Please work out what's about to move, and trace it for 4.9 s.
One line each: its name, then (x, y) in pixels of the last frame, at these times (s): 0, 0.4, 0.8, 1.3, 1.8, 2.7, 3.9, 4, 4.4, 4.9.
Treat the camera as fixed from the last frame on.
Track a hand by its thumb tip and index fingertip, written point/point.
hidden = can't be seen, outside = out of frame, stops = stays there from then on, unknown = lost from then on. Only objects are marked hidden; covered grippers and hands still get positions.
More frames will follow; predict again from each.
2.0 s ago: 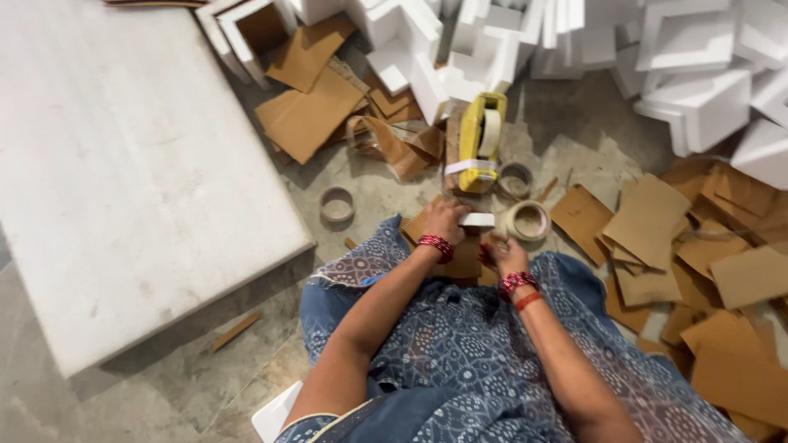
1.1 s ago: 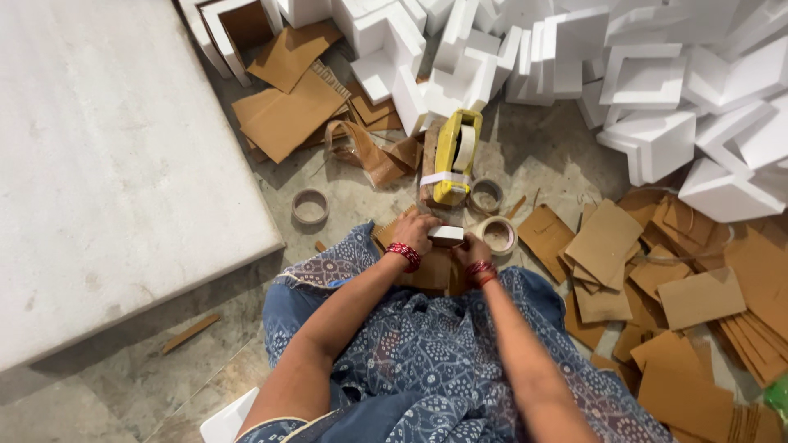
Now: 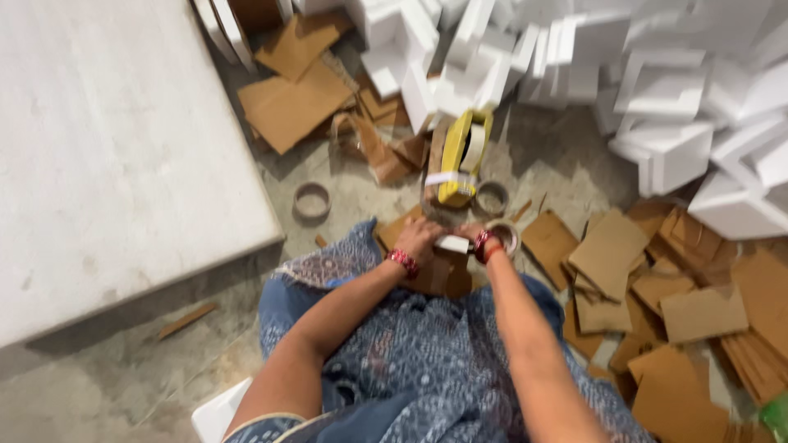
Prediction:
white foam corner with cardboard lining: (448, 255) (446, 261) (451, 252) (449, 254) (454, 262) (465, 261) (455, 252) (461, 251) (461, 258) (463, 258)
left hand: (434, 241)/(445, 233) (433, 250)/(446, 242) (437, 240)/(445, 229) (435, 245)/(441, 225) (447, 256)/(448, 236) (448, 256)/(454, 238) (435, 238)/(437, 226) (442, 233)/(448, 217) (452, 251)/(463, 233) (454, 248)/(456, 229)
right hand: (445, 234)/(445, 234) (443, 237)/(440, 240) (451, 248)/(458, 230) (477, 248)/(480, 238) (467, 197)/(467, 204) (448, 261)/(444, 255) (458, 219)/(462, 222) (459, 219)/(463, 222) (464, 208)/(463, 213) (462, 258)/(467, 236)

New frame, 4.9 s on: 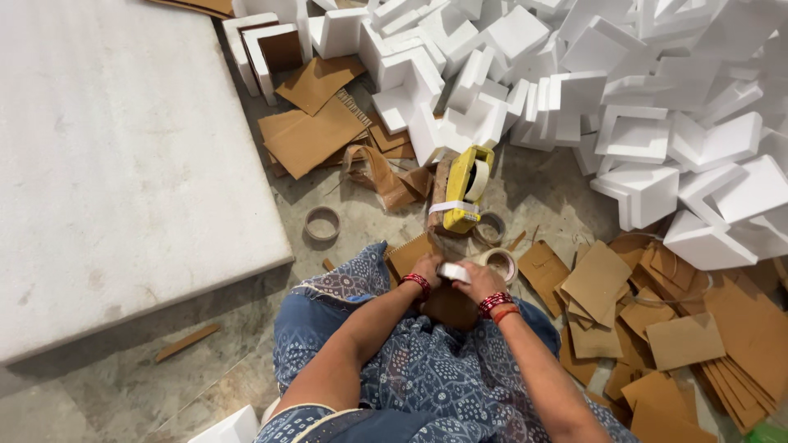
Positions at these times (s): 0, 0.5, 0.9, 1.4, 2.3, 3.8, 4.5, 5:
white foam corner with cardboard lining: (453, 285) (466, 282) (463, 279) (464, 274) (468, 276) (466, 292) (471, 305) (469, 290)
left hand: (445, 276)/(447, 258) (450, 271)/(458, 257) (449, 272)/(458, 257) (451, 270)/(459, 247) (447, 269)/(457, 252) (443, 280)/(456, 265) (458, 313)/(472, 308) (444, 287)/(451, 270)
right hand: (453, 285)/(458, 265) (492, 279)/(487, 251) (466, 210)/(468, 218) (474, 279)/(470, 279) (441, 275)/(463, 265) (454, 266)/(458, 266) (488, 287)/(503, 278) (511, 278)/(526, 273)

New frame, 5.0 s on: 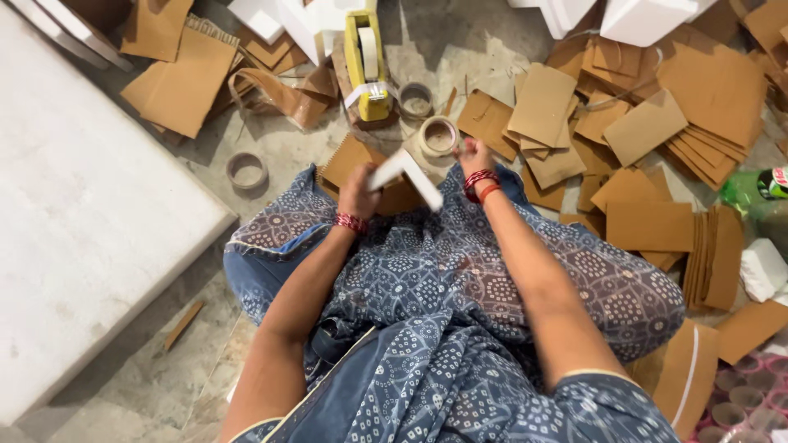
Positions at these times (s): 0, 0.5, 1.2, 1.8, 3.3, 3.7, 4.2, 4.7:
white foam corner with cardboard lining: (401, 178) (396, 154) (449, 217) hidden hidden hidden hidden hidden
white foam corner piece: outside outside outside outside (408, 156) (380, 174) (381, 166) (368, 174)
brown cardboard sheet: (350, 162) (350, 162) (350, 162) (350, 162) (352, 168) (343, 163) (343, 159) (341, 144)
left hand: (377, 186)/(375, 166) (366, 170)/(360, 155) (338, 159)/(338, 162) (358, 176)/(339, 155) (323, 160)/(304, 155) (335, 163)/(330, 154) (376, 192)/(355, 156) (339, 172)/(341, 146)
right hand: (448, 146)/(462, 134) (407, 198)/(408, 195) (454, 173)/(446, 136) outside (408, 139)/(424, 125) (363, 153)/(388, 146) (355, 157)/(372, 142) (382, 177)/(385, 158)

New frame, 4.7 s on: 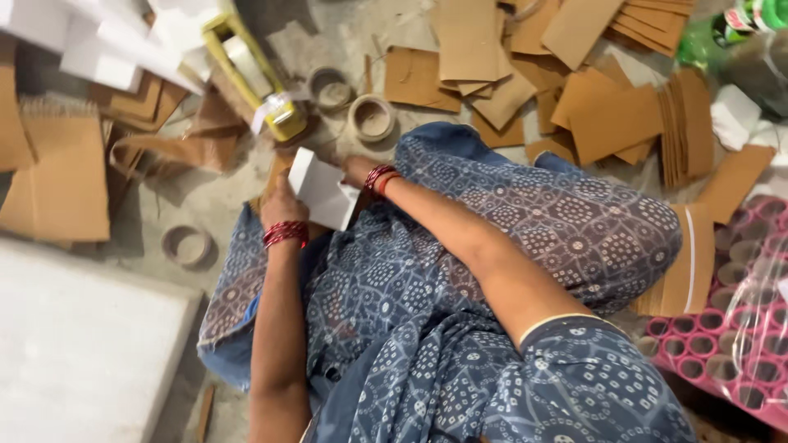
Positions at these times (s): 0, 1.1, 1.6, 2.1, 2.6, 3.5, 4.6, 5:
white foam corner piece: (323, 191) (330, 189) (328, 176) (326, 165) (322, 159) stops
tan creased cardboard piece: (468, 34) outside (333, 189) (332, 205) (333, 196) (335, 200) (328, 205) (324, 205)
left hand: (293, 198)/(284, 170) (303, 194)/(299, 164) (303, 178)/(300, 170) (317, 174)/(306, 159) (300, 180)/(300, 173) (305, 174)/(305, 159) stops
right hand: (341, 178)/(336, 157) (511, 26)/(511, 25) (360, 180)/(352, 169) (342, 180)/(345, 168) (342, 167)/(341, 146) (346, 163)/(320, 117) (336, 163)/(318, 147) (293, 97)/(307, 103)

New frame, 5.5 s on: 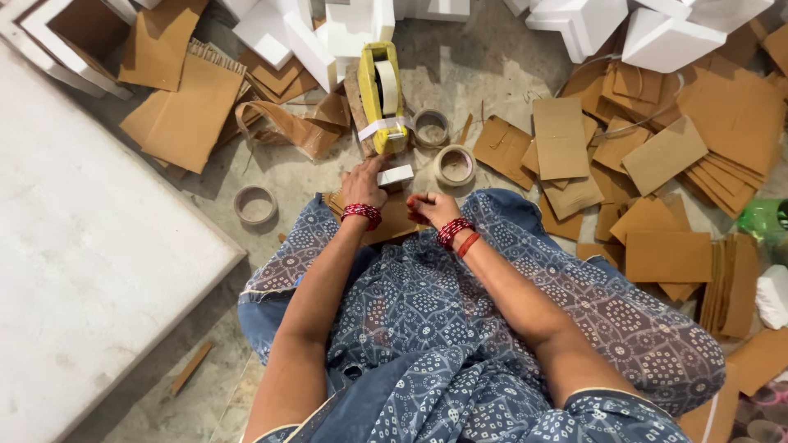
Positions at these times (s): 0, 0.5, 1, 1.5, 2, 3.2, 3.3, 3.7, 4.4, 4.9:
white foam corner piece: (395, 177) (402, 187) (397, 183) (401, 183) (399, 186) (396, 184) (398, 181) (416, 181) stops
tan creased cardboard piece: (392, 217) (396, 224) (395, 216) (400, 213) (394, 221) (390, 218) (390, 218) (412, 213) (404, 215) (401, 216)
left hand: (375, 187)/(386, 162) (388, 195)/(396, 177) (380, 193)/(387, 179) (384, 187)/(386, 177) (377, 191)/(381, 180) (368, 195)/(370, 177) (373, 191)/(371, 179) (404, 188)/(395, 174) (394, 192)/(401, 170) (400, 193)/(398, 175)
right hand: (412, 200)/(410, 200) (404, 194)/(413, 191) (403, 141)/(400, 146) (392, 181)/(399, 185) (402, 187)/(399, 166) (404, 195)/(410, 176) (419, 187)/(416, 173) (397, 122)/(401, 127) (404, 207)/(402, 206) (406, 202)/(405, 196)

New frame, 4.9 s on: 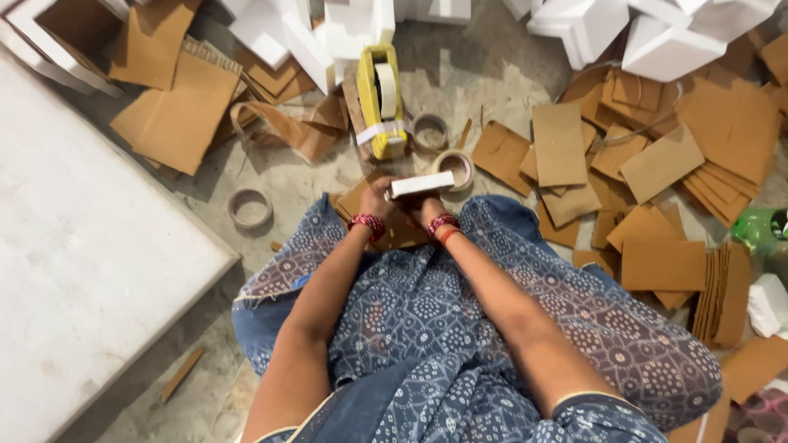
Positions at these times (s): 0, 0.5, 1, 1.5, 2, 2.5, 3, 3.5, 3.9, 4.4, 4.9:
white foam corner piece: (421, 186) (415, 195) (406, 187) (411, 190) (412, 188) (391, 171) (405, 178) (402, 178) (397, 170) (404, 178) (402, 182)
tan creased cardboard piece: (404, 224) (418, 226) (417, 216) (420, 221) (414, 222) (421, 201) (405, 218) (399, 217) (396, 209) (396, 216) (397, 219)
left hand: (404, 202)/(402, 183) (393, 206)/(400, 189) (397, 193)/(386, 181) (395, 197)/(401, 183) (398, 197)/(396, 175) (386, 192)/(378, 167) (387, 189)/(396, 171) (382, 192)/(394, 170) (381, 181)/(392, 161) (385, 186)/(397, 170) (384, 191)/(397, 173)
right hand: (409, 211)/(408, 204) (402, 154)/(401, 158) (397, 176)/(406, 170) (408, 156)/(405, 153) (421, 197)/(422, 176) (429, 192)/(436, 191) (417, 178)/(415, 160) (412, 186)/(419, 149) (409, 177)/(402, 149) (412, 180)/(404, 161) (403, 124)/(409, 129)

